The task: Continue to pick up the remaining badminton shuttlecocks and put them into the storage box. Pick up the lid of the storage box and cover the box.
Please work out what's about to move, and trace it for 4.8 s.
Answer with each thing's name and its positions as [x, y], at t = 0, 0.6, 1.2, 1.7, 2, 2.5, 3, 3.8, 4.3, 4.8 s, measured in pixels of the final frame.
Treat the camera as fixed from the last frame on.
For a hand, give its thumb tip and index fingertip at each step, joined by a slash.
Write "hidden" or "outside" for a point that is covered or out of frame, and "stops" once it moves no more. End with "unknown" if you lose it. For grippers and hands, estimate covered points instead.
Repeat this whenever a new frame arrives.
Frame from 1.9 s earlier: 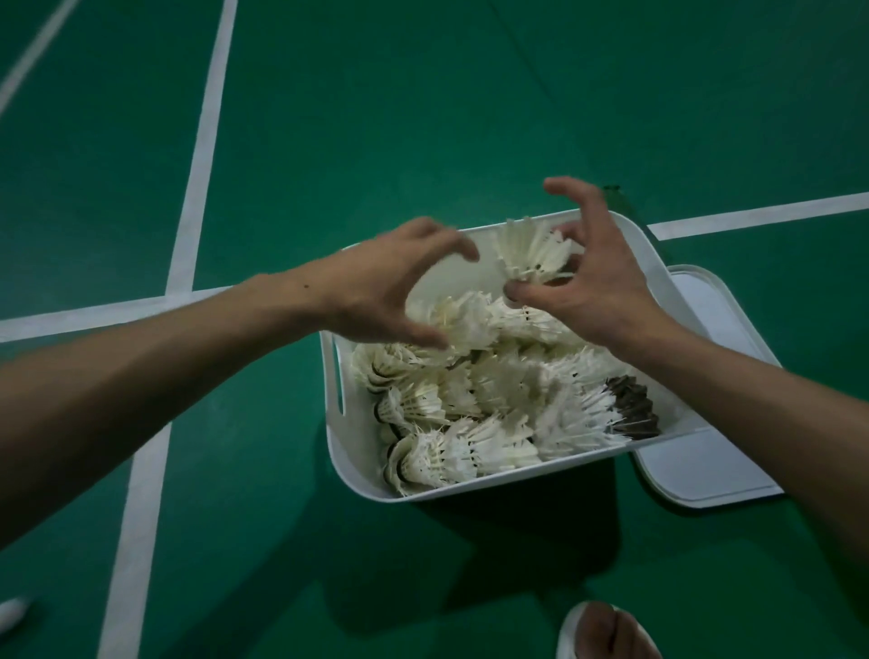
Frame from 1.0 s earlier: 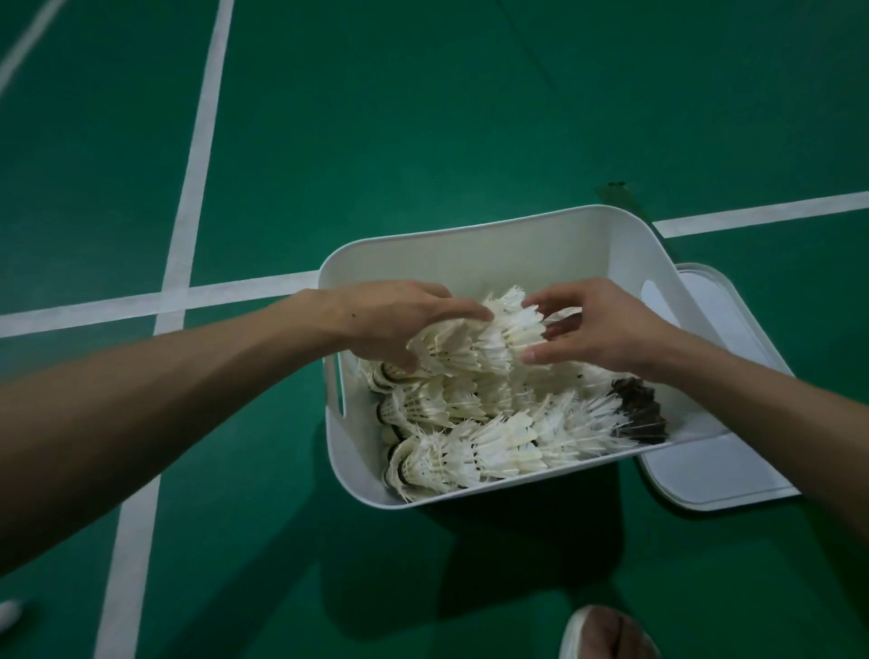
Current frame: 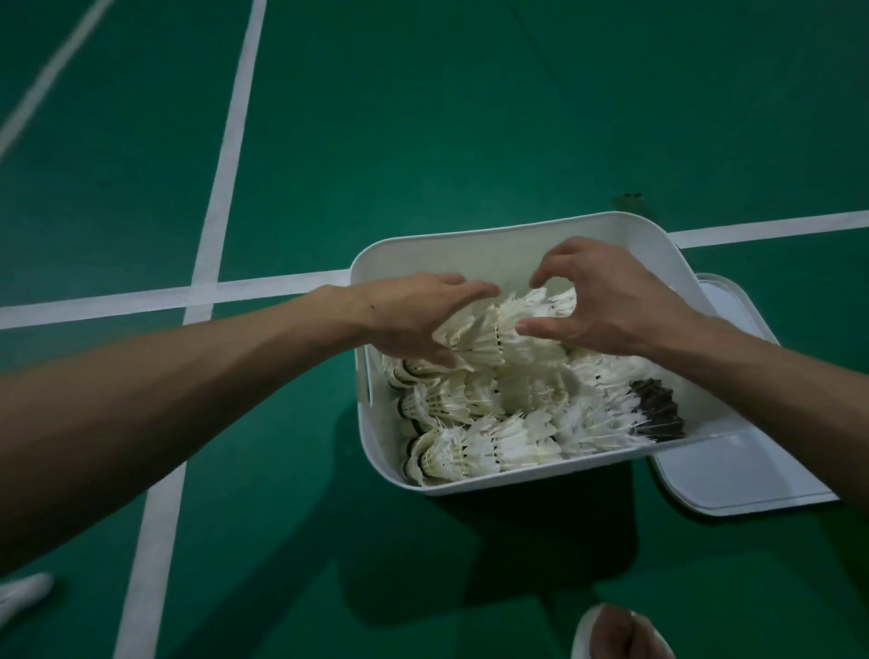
white shuttlecock: [16, 598] [16, 598] [50, 609] [163, 460] [261, 303] [492, 238] [603, 308] [563, 322] [581, 312] hidden
left hand: [463, 359]/[500, 282] [208, 378]/[212, 332] [42, 591]/[60, 528] [131, 426]/[139, 421] [177, 297]/[169, 300] [439, 266]/[420, 233] [507, 375]/[562, 310] [441, 362]/[551, 313] [527, 363]/[575, 288] [749, 267]/[737, 237]
right hand: [512, 327]/[527, 287] [212, 334]/[226, 279] [127, 490]/[146, 441] [130, 445]/[151, 397] [171, 348]/[192, 285] [471, 276]/[482, 217] [593, 332]/[600, 281] [567, 357]/[563, 295] [576, 338]/[584, 272] [755, 310]/[792, 270]

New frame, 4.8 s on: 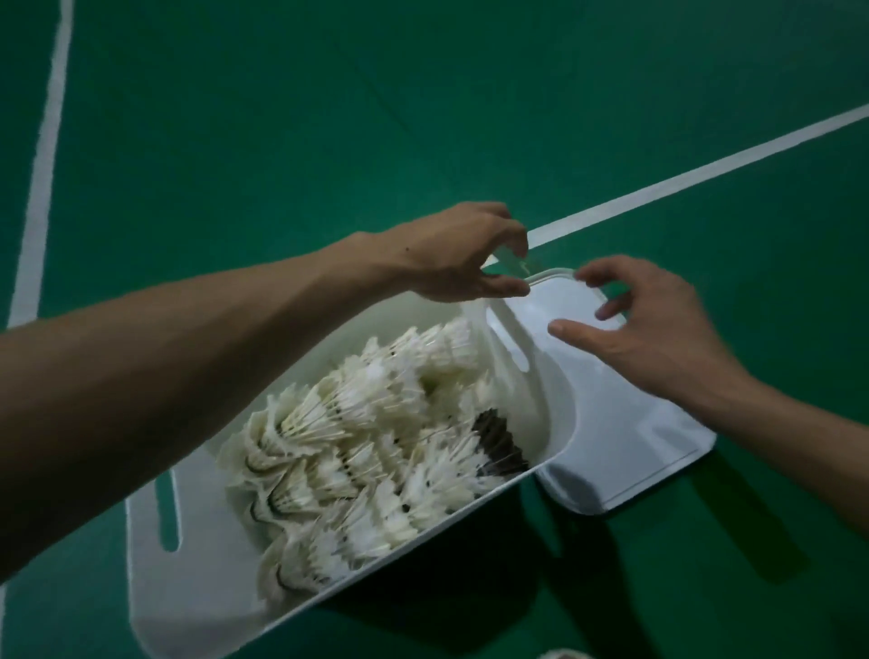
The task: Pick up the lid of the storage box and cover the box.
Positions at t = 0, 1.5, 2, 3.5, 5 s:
white storage box lid: [608, 397] [615, 334] [629, 271] [478, 291] [354, 418]
left hand: [534, 283]/[525, 251] [556, 300]/[568, 243] [584, 211]/[523, 168] [324, 311]/[306, 208] [193, 496]/[135, 377]
right hand: [548, 323]/[574, 274] [685, 402]/[722, 363] [701, 287]/[841, 253] [604, 272]/[628, 218] [476, 339]/[478, 275]

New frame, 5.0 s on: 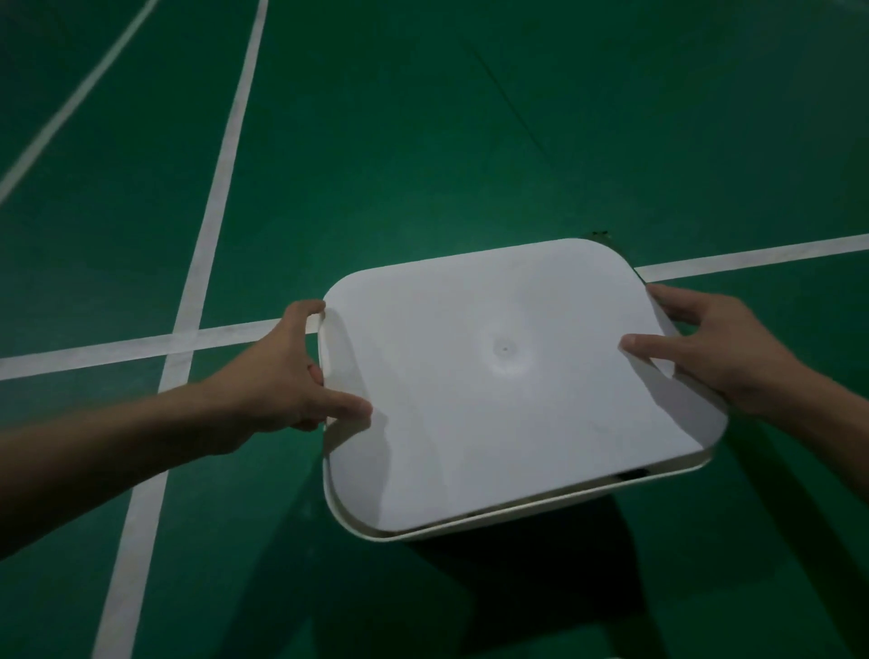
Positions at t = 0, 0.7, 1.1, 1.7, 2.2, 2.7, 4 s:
left hand: [372, 409]/[336, 307] [365, 364]/[340, 301] [367, 378]/[363, 325] [357, 406]/[356, 326] [412, 413]/[361, 314] [444, 410]/[417, 325] [454, 359]/[417, 279]
right hand: [621, 345]/[629, 289] [623, 344]/[620, 299] [626, 347]/[618, 304] [622, 352]/[615, 311] [597, 348]/[627, 280] [590, 361]/[623, 297] [487, 333]/[512, 260]

